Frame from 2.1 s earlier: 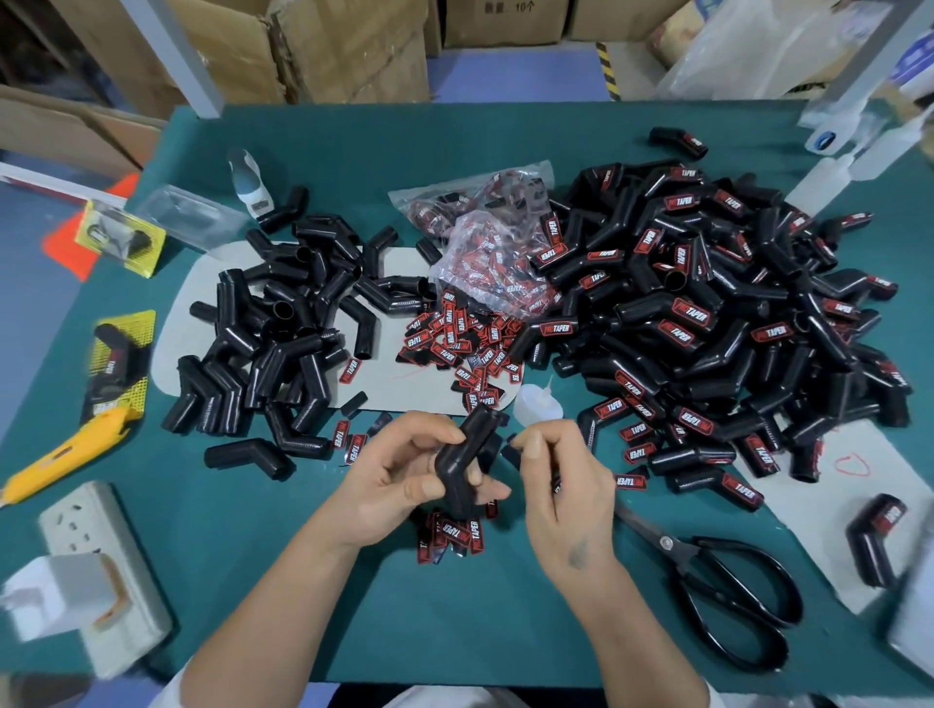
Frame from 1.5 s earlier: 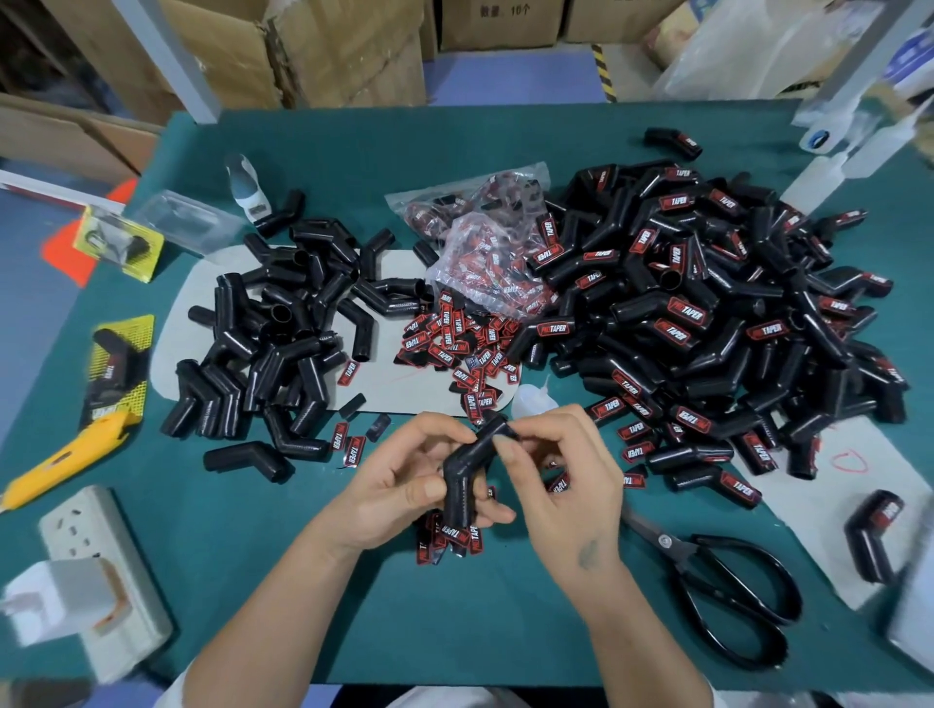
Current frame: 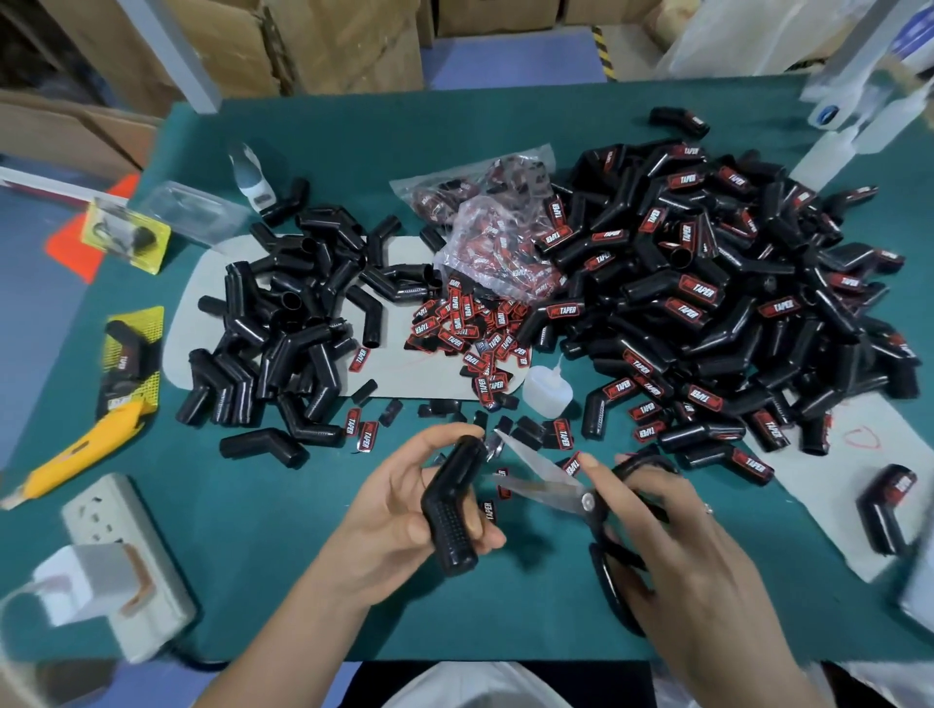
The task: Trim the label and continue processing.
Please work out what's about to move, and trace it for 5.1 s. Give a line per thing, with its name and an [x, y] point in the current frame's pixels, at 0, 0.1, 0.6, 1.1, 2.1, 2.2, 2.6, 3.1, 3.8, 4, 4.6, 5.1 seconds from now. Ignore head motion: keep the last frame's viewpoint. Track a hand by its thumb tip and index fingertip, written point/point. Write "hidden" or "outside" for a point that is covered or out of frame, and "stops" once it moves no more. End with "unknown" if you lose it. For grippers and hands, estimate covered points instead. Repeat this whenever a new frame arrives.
black angled plastic tube: [445, 501] [439, 503] [434, 498] [430, 476] [426, 388] [432, 385] [452, 379] [451, 393] [455, 379] [455, 379] [458, 380] [463, 383]
black-handled scissors: [598, 511] [584, 509] [575, 511] [575, 496] [671, 532] [679, 524] [709, 503] stops
white glue bottle with nozzle: [547, 390] [547, 390] [547, 390] [547, 390] [547, 390] [547, 390] [547, 390] [572, 376] [597, 379] stops
left hand: [446, 504]/[486, 425] [440, 506]/[480, 424] [432, 499]/[470, 414] [431, 475]/[477, 412] [430, 383]/[443, 345] [438, 362]/[455, 349] [457, 391]/[468, 331] [461, 408]/[470, 334] [456, 385]/[465, 336] [454, 383]/[466, 340] [457, 383]/[470, 343] [460, 387]/[477, 348]
right hand: [608, 563]/[594, 462] [595, 545]/[587, 461] [596, 538]/[575, 466] [600, 527]/[576, 457] [716, 575]/[692, 517] [743, 580]/[705, 510] [568, 440]/[588, 389] [562, 376]/[572, 327] [585, 382]/[586, 361] [587, 379]/[590, 362] [587, 378]/[591, 359] [595, 371]/[599, 365]

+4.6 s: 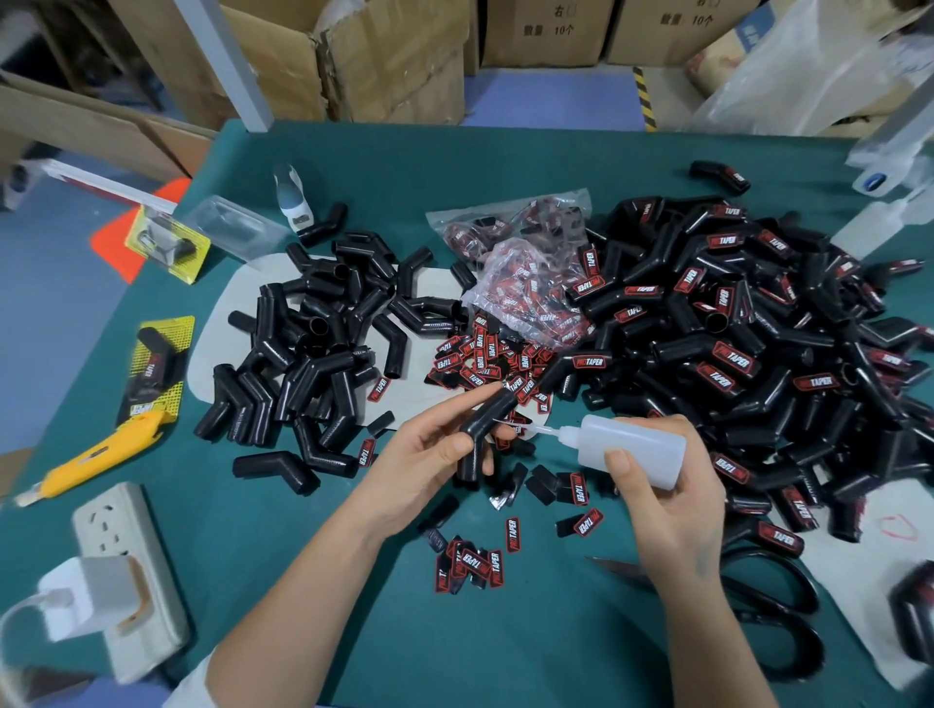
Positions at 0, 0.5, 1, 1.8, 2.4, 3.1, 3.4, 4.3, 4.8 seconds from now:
right hand: [614, 446]/[620, 426] [623, 440]/[627, 434] [625, 439]/[631, 432] [624, 441]/[635, 433] [623, 444]/[632, 434] [624, 443]/[635, 437] [624, 442]/[634, 435] [636, 441]/[645, 434] [638, 441]/[649, 433]

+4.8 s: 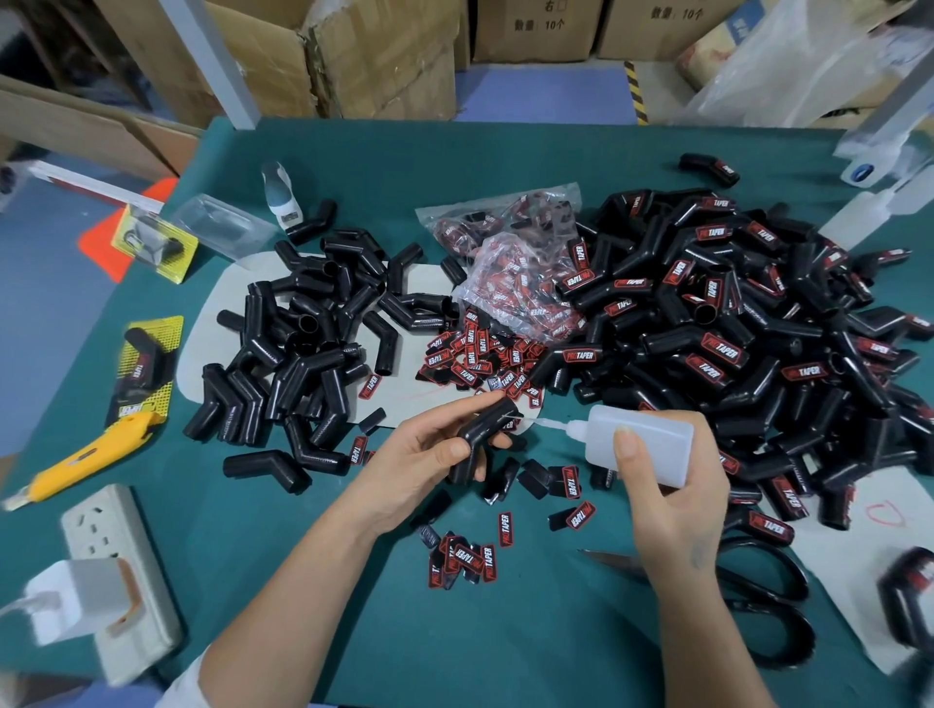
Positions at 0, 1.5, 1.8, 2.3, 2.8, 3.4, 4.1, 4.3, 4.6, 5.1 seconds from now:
white glue bottle with nozzle: [635, 444] [626, 448] [627, 448] [622, 452] stops
right hand: [626, 433]/[637, 425] [619, 437]/[628, 430] [619, 436]/[628, 429] [614, 441]/[622, 431] [607, 441]/[617, 433] stops

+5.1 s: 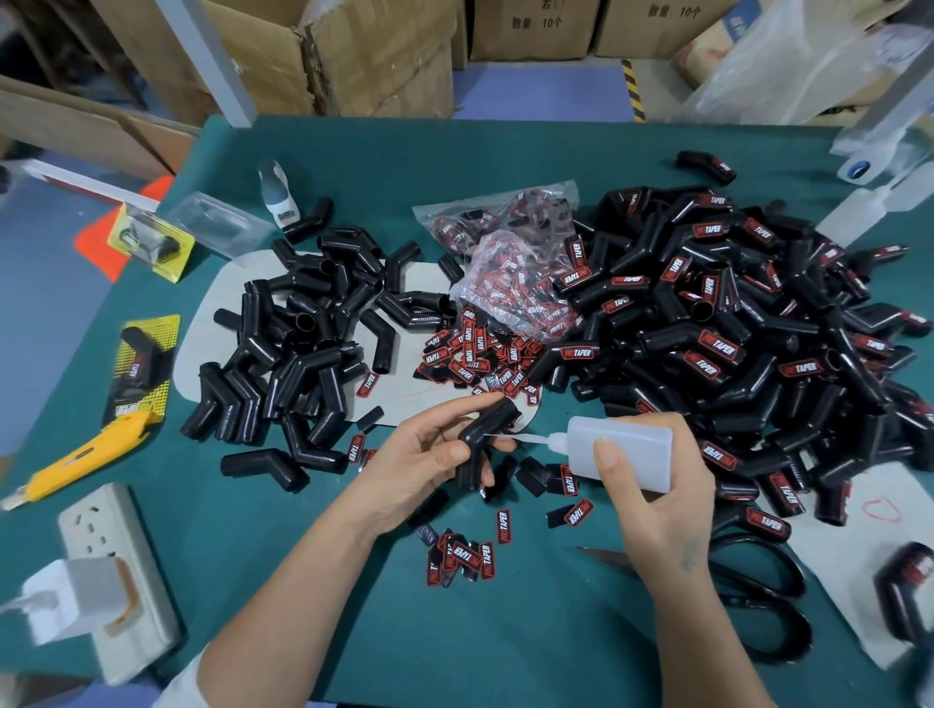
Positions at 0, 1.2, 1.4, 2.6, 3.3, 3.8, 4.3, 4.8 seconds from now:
white glue bottle with nozzle: [614, 451] [622, 449] [629, 447] [643, 442] stops
right hand: [602, 438]/[613, 429] [611, 437]/[622, 431] [620, 433]/[631, 425] [637, 429]/[646, 424] [629, 430]/[639, 425] [623, 433]/[634, 427] [621, 435]/[633, 426] [630, 433]/[641, 427]

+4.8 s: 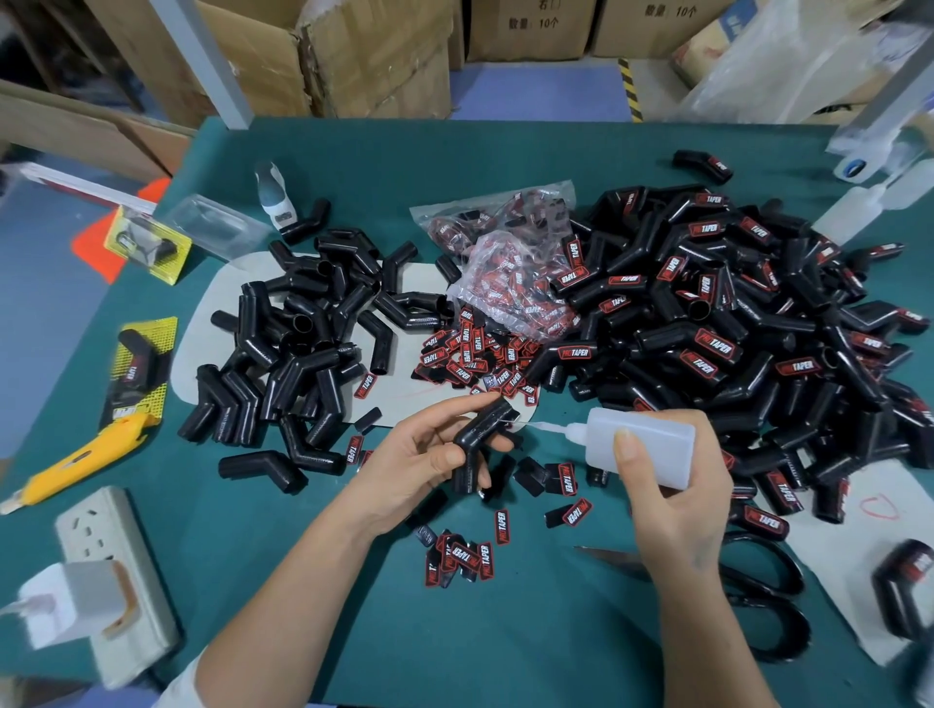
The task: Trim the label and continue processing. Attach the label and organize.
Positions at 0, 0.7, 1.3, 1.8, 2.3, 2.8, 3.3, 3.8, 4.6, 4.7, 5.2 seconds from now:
black angled plastic tube: [474, 435] [475, 435] [475, 436] [475, 436] [463, 423] [454, 416] [460, 441] [481, 475] [459, 456] [456, 454] [464, 446]
white glue bottle with nozzle: [635, 445] [622, 449] [631, 446] [633, 443] [670, 412] [570, 419] stops
left hand: [470, 445]/[492, 395] [470, 446]/[495, 397] [472, 447]/[497, 396] [472, 447]/[495, 395] [456, 429]/[479, 381] [443, 421]/[468, 376] [452, 452]/[483, 397] [464, 490]/[506, 429] [446, 455]/[495, 412] [449, 457]/[492, 402] [467, 467]/[490, 391]
right hand: [628, 432]/[638, 427] [613, 436]/[624, 430] [620, 435]/[632, 428] [623, 434]/[634, 428] [684, 397]/[663, 387] [549, 425]/[568, 410] [609, 413]/[607, 395] [520, 438]/[529, 464] [608, 479]/[606, 474] [620, 483]/[590, 487] [576, 494]/[579, 478]

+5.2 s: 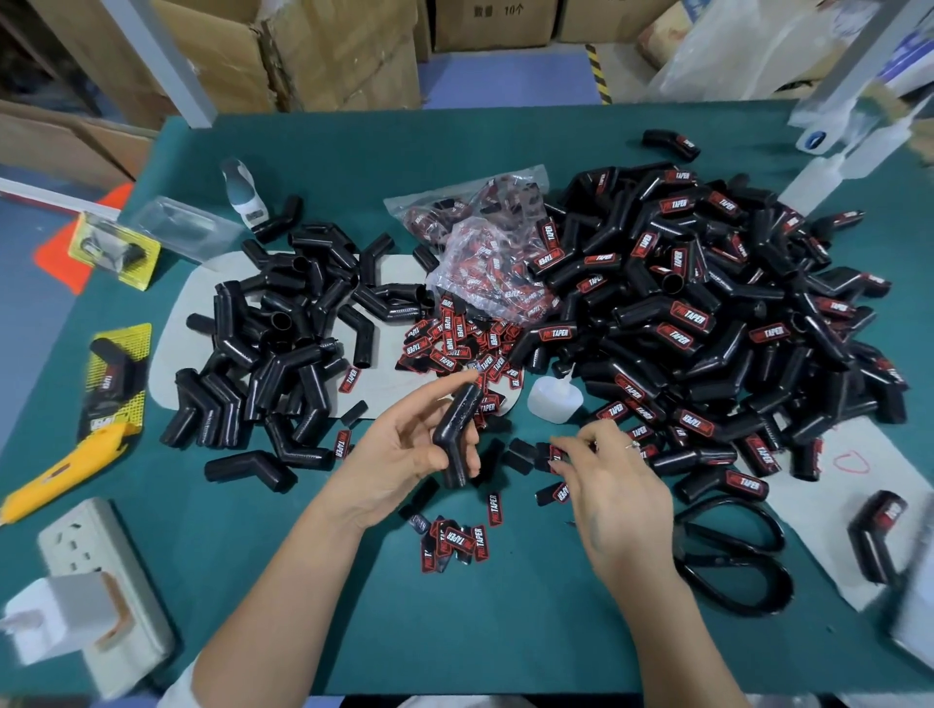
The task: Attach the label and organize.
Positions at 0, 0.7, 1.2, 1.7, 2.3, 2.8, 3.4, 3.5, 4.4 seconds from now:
black angled plastic tube: [451, 431] [432, 383] [434, 373] [437, 376] [435, 378] [421, 387] [406, 396] [409, 403] [427, 398]
small red and black label: [558, 457] [542, 464] [533, 475] hidden hidden [473, 405] [477, 419] [476, 421] [469, 436]
left hand: [455, 450]/[474, 376] [418, 387]/[437, 366] [425, 429]/[443, 354] [442, 432]/[451, 353] [443, 438]/[449, 355] [435, 409]/[444, 361] [408, 392]/[431, 350] [410, 399]/[433, 358] [427, 397]/[448, 370]
right hand: [565, 472]/[566, 457] [555, 472]/[551, 472] [542, 472]/[543, 472] [570, 501]/[541, 483] [518, 438]/[512, 433] [485, 409]/[485, 401] [481, 419]/[489, 412] [482, 420]/[491, 411] [469, 436]/[483, 417]

